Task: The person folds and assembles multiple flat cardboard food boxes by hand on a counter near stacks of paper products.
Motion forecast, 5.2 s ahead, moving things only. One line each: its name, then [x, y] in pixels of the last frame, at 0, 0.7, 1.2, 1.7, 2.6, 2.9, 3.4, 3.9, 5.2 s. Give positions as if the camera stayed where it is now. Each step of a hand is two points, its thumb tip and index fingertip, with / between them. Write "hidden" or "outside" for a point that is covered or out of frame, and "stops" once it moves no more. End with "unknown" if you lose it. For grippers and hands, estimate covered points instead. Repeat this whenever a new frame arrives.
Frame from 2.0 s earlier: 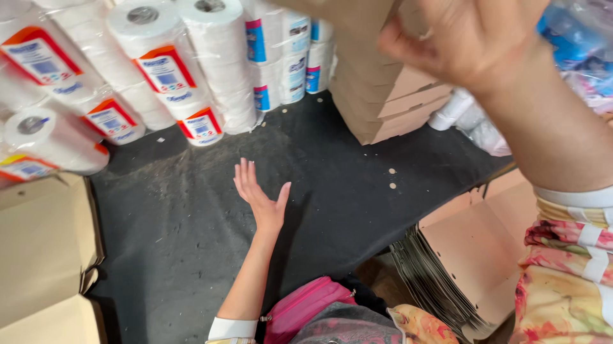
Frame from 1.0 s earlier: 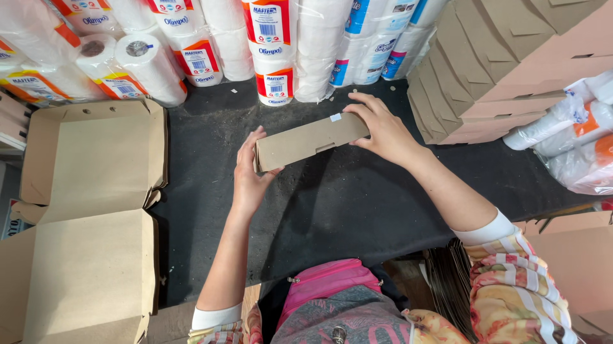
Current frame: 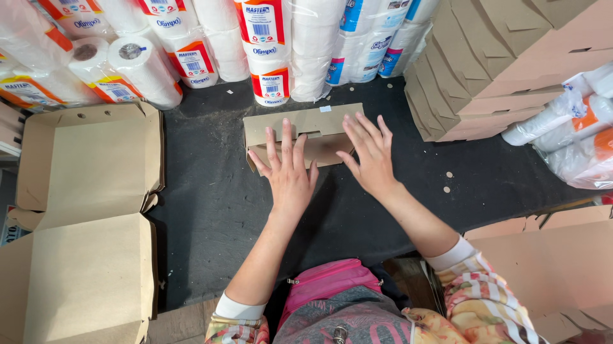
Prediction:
brown cardboard food box: [305, 137] [304, 134] [302, 132] [301, 129] [301, 133] [301, 136] [301, 137] [301, 145] [317, 151]
left hand: [311, 159]/[306, 135] [286, 171]/[278, 154] [275, 183]/[246, 144] [275, 188]/[253, 151] [275, 188]/[253, 153] [269, 182]/[261, 166] [269, 183]/[264, 185] [274, 209]/[270, 201] [332, 236]/[328, 210]
right hand: [334, 149]/[343, 119] [353, 142]/[354, 117] [351, 140]/[354, 117] [361, 135]/[363, 139] [381, 133]/[372, 150] [391, 133]/[378, 151] [389, 136]/[377, 154] [385, 138]/[374, 143] [388, 145]/[379, 146]

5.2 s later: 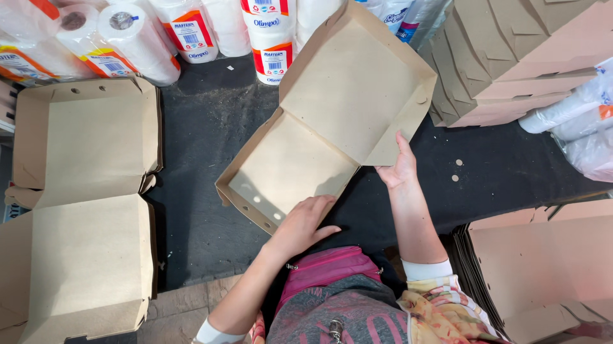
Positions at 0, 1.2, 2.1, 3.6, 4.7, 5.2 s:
brown cardboard food box: [323, 137] [314, 132] [316, 133] [270, 148] stops
left hand: [335, 227]/[333, 200] [296, 196]/[300, 182] [298, 200]/[303, 178] [318, 195]/[314, 192] [311, 192]/[312, 185] [359, 185]/[354, 175]
right hand: [399, 132]/[389, 132] [317, 187]/[312, 178] [327, 179]/[322, 178] [346, 181]/[343, 174] [367, 172]/[364, 170] [365, 174]/[363, 171]

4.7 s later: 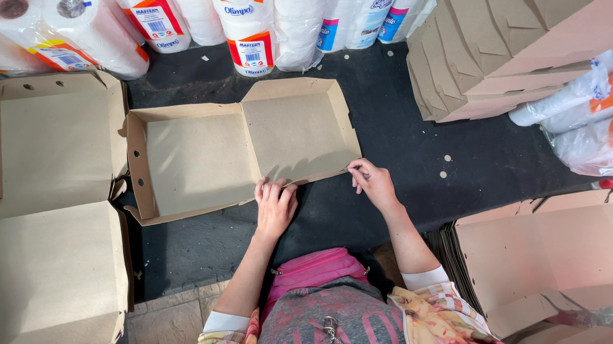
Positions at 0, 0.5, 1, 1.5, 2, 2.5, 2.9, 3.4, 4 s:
brown cardboard food box: [249, 148] [249, 149] [252, 149] [244, 147] [274, 143] [310, 104] [280, 115] [228, 116] [272, 126]
left hand: [294, 193]/[295, 186] [344, 185]/[339, 175] [345, 188]/[340, 172] [294, 105]/[293, 95] [303, 78]/[291, 70] [175, 28]/[236, 27] [104, 143]/[178, 93] [106, 236]/[143, 170] [253, 187]/[245, 178]
right hand: [352, 171]/[349, 169] [351, 173]/[348, 170] [366, 168]/[362, 168] [391, 168]/[381, 163] [399, 167]/[385, 164] [397, 164]/[383, 164] [348, 193]/[342, 185] [301, 203]/[294, 193] [352, 164]/[354, 163]

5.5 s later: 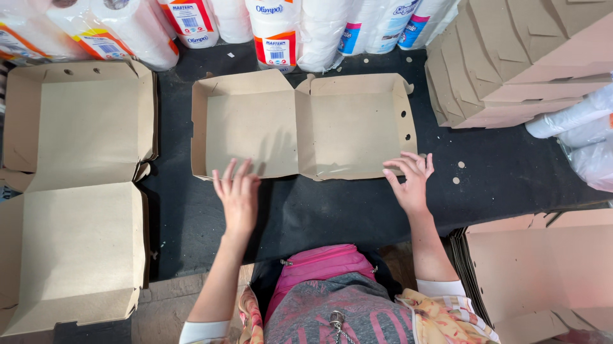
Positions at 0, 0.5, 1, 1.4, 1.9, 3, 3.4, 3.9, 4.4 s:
brown cardboard food box: [298, 127] [286, 135] [281, 135] [281, 138] [287, 140] [53, 245] outside outside outside
left hand: [261, 181]/[258, 178] [204, 176]/[203, 173] [207, 177]/[209, 175] [194, 180]/[202, 184] [191, 163]/[195, 157] outside outside [91, 318]/[82, 319] [94, 310]/[59, 323]
right hand: [381, 169]/[384, 167] [283, 180]/[269, 179] [277, 174]/[259, 174] [279, 176]/[263, 177] [285, 204]/[277, 192] [268, 161]/[263, 161] [149, 144]/[137, 140] [228, 192]/[221, 191] [245, 193]/[238, 194]

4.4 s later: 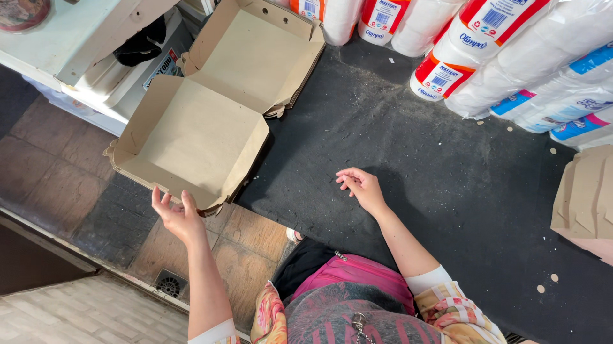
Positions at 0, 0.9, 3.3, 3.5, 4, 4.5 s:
brown cardboard food box: [222, 98] [322, 104] stops
brown cardboard food box: hidden hidden outside outside [511, 145] [479, 159]
left hand: [183, 196]/[160, 189] [237, 176]/[204, 169] [473, 187]/[472, 168] [468, 161]/[469, 138] [461, 185]/[485, 139] [438, 169]/[445, 127]
right hand: [344, 178]/[337, 175] [376, 193]/[370, 184] outside outside [493, 179]/[524, 150] [497, 193]/[535, 148]

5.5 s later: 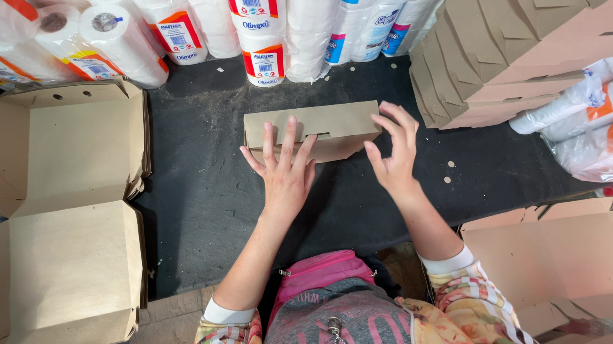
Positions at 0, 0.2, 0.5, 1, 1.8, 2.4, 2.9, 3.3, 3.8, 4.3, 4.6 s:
brown cardboard food box: [311, 131] [311, 131] [311, 128] [307, 118] [304, 115] [304, 117] [304, 115] [305, 116] [305, 121] [305, 124] [304, 139]
left hand: [309, 158]/[315, 135] [311, 160]/[315, 136] [312, 162]/[315, 137] [283, 166]/[253, 129] [269, 169]/[245, 134] [271, 170]/[246, 134] [270, 168]/[245, 134] [260, 158]/[250, 136] [266, 155]/[261, 156] [254, 157]/[248, 160] [267, 197]/[261, 168]
right hand: [356, 149]/[365, 115] [361, 161]/[374, 122] [355, 156]/[368, 107] [353, 142]/[356, 111] [381, 116]/[372, 123] [364, 125]/[367, 136] [396, 110]/[382, 123] [404, 114]/[388, 133] [401, 116]/[385, 135] [398, 119]/[383, 137] [385, 115]/[377, 117]

